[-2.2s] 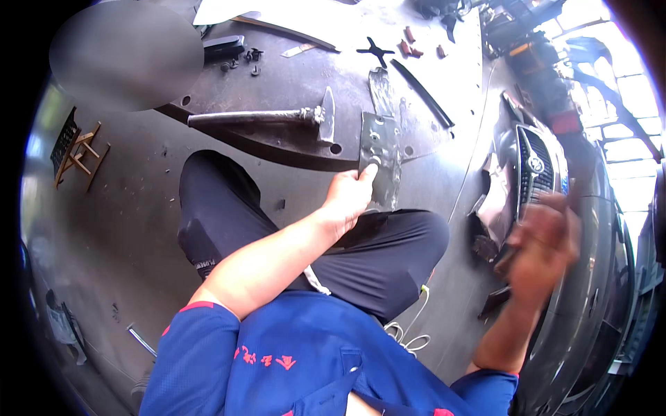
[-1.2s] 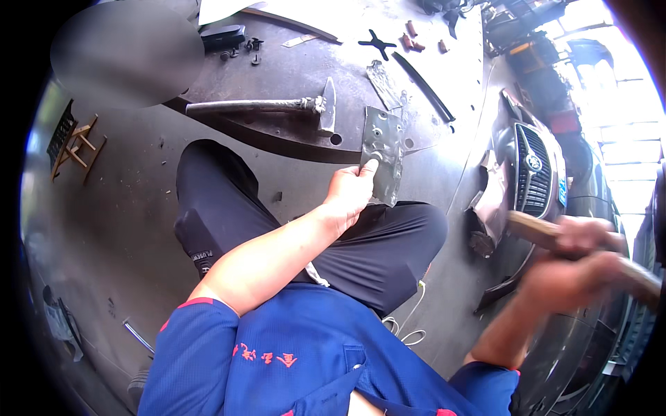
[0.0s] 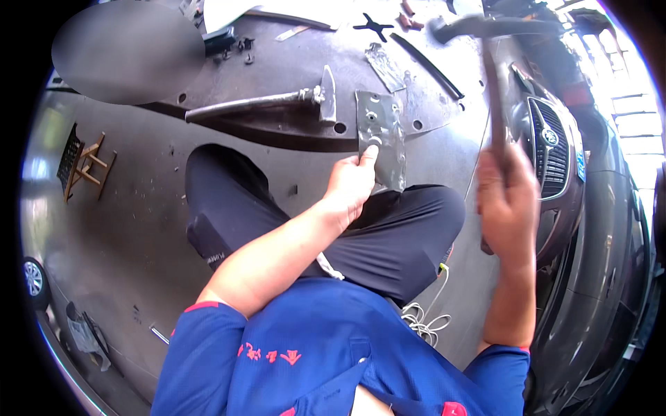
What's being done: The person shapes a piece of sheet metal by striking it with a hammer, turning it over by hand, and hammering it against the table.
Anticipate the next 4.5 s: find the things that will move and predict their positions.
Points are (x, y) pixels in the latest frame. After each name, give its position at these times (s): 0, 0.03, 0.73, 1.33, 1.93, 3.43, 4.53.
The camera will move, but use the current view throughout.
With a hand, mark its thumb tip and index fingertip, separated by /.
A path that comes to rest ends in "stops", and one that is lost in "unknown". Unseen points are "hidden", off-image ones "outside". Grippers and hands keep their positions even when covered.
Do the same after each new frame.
wooden-handled body hammer: (496, 109) (526, 110) (432, 140) (547, 117) (424, 161) (470, 134) (441, 154)
right hand: (482, 160)/(484, 161) (500, 159)/(500, 159) (428, 173)/(439, 173) (506, 144)/(501, 148) (418, 186)/(431, 181) (453, 177)/(459, 180) (433, 186)/(441, 187)

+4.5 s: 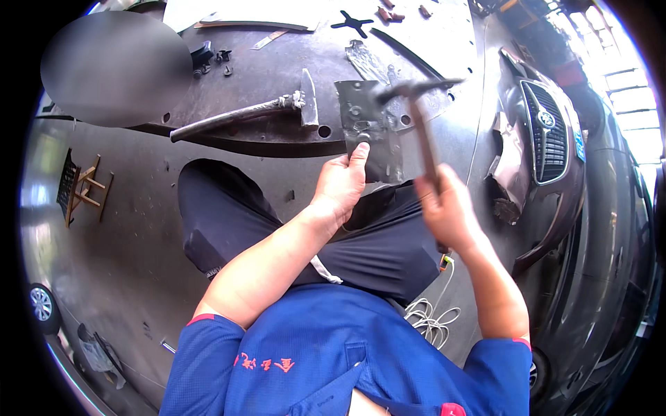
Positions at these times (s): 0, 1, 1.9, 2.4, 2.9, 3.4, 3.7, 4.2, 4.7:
rectangular sheet metal plate with holes: (370, 130) (353, 129) (358, 130) (359, 130) (352, 135) (353, 141) (364, 160) (369, 210) (365, 165)
wooden-handled body hammer: (426, 146) (533, 114) (492, 124) (411, 150) (429, 125) (430, 120) (441, 99) (442, 110) (442, 110)
left hand: (362, 142)/(374, 162) (350, 137)/(361, 154) (357, 137)/(367, 154) (357, 143)/(365, 161) (353, 139)/(360, 159) (351, 151)/(360, 168) (356, 169)/(371, 181) (341, 197)/(365, 217) (302, 166)/(325, 182)
right hand: (420, 180)/(430, 179) (501, 148)/(495, 150) (449, 160)/(454, 165) (418, 173)/(429, 171) (430, 162)/(439, 160) (436, 152)/(441, 151) (443, 127)/(452, 118) (387, 171)/(383, 123) (371, 171)/(357, 168)

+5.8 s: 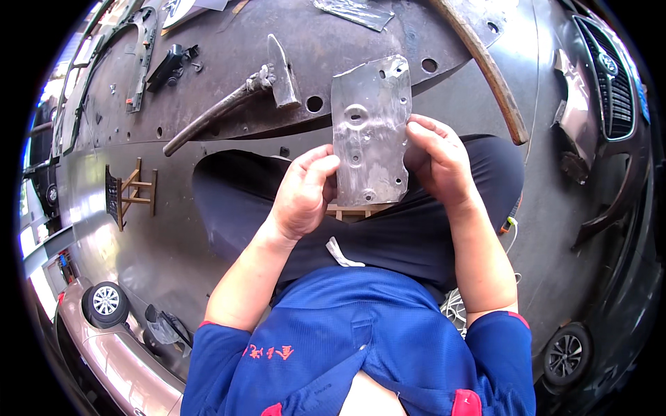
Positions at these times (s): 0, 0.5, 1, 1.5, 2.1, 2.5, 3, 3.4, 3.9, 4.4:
rectangular sheet metal plate with holes: (371, 132) (370, 132) (371, 132) (373, 123) (368, 131) (374, 124) (376, 118) (376, 114) stops
wooden-handled body hammer: (482, 54) (482, 54) (482, 54) (482, 54) (482, 54) (471, 42) (602, 59) (569, 16) (608, 120) (436, 103)
left hand: (336, 158)/(359, 148) (336, 161)/(351, 165) (327, 164)/(358, 155) (355, 179)/(365, 159) (364, 147)/(380, 137) (374, 143)/(388, 149) (377, 136)/(392, 144) (377, 130)/(391, 144) (377, 134)/(390, 147) (380, 127)/(396, 136)
right hand: (412, 124)/(390, 118) (411, 124)/(396, 118) (411, 127)/(395, 119) (405, 138)/(396, 114) (414, 131)/(397, 121) (475, 78)/(492, 50) (568, 209)/(565, 174) (557, 154)/(566, 148) (518, 187)/(523, 185) (458, 159)/(478, 154)

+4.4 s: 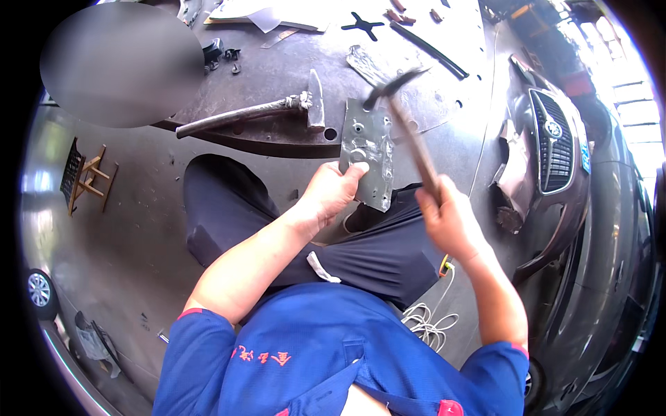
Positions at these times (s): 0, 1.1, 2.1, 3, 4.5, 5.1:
rectangular sheet metal plate with holes: (367, 154) (361, 148) (364, 143) (370, 141) (354, 169) (375, 167)
wooden-handled body hammer: (417, 149) (449, 143) (434, 135) (412, 154) (444, 126) (434, 112)
left hand: (367, 163)/(375, 172) (357, 159)/(364, 166) (357, 154)/(364, 164) (364, 148)/(370, 164) (349, 183)/(357, 191) (364, 223)/(361, 178)
right hand: (424, 189)/(437, 187) (447, 197)/(455, 199) (438, 186)/(452, 188) (421, 197)/(434, 195) (449, 167)/(457, 160) (367, 181)/(358, 174)

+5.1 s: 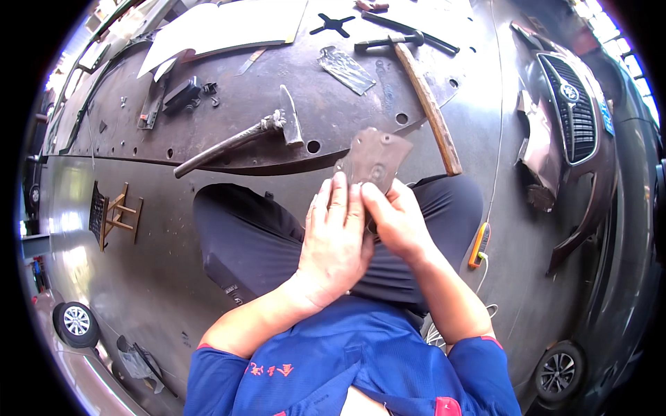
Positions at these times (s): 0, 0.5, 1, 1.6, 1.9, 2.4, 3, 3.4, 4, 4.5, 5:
rectangular sheet metal plate with holes: (369, 172) (348, 169) (352, 166) (354, 165) (354, 165) (352, 163) (353, 160) (356, 160) (352, 157) (352, 153) (356, 149)
wooden-handled body hammer: (429, 101) (429, 101) (436, 94) (417, 164) (426, 150) (440, 103) (391, 111) (412, 140) (434, 138) (424, 128) (393, 153)
left hand: (367, 232)/(355, 186) (349, 226)/(368, 204) (346, 222)/(372, 198) (350, 220)/(373, 194) (350, 218)/(372, 194) (347, 216)/(368, 192) (353, 212)/(371, 189) (350, 213)/(374, 190) (334, 211)/(371, 188) (336, 208)/(371, 184) (340, 200)/(370, 176)
right hand: (362, 188)/(354, 181) (372, 181)/(373, 184) (439, 132)/(453, 122) (426, 204)/(440, 198) (434, 182)/(449, 181) (434, 154)/(449, 160) (407, 158)/(427, 159) (426, 171)/(443, 170) (436, 183)/(450, 186) (427, 180)/(440, 182) (411, 181)/(426, 181)

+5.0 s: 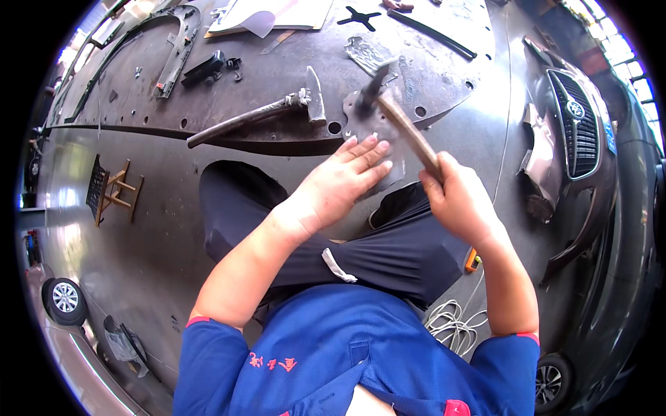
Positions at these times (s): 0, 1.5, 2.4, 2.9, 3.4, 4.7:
rectangular sheet metal plate with holes: (375, 135) (375, 131) (379, 138) (411, 154) (354, 166) (353, 161)
wooden-handled body hammer: (414, 139) (405, 110) (447, 83) (458, 92) stops
left hand: (354, 184)/(386, 163) (348, 179)/(384, 158) (366, 193)/(393, 167) (388, 204)/(410, 160) (346, 177)/(351, 172) (349, 173)/(355, 163)
right hand: (427, 169)/(441, 171) (425, 158)/(441, 158) (450, 108)/(460, 95) (438, 185)/(429, 170) (407, 144)/(388, 150) (387, 166)/(376, 171)

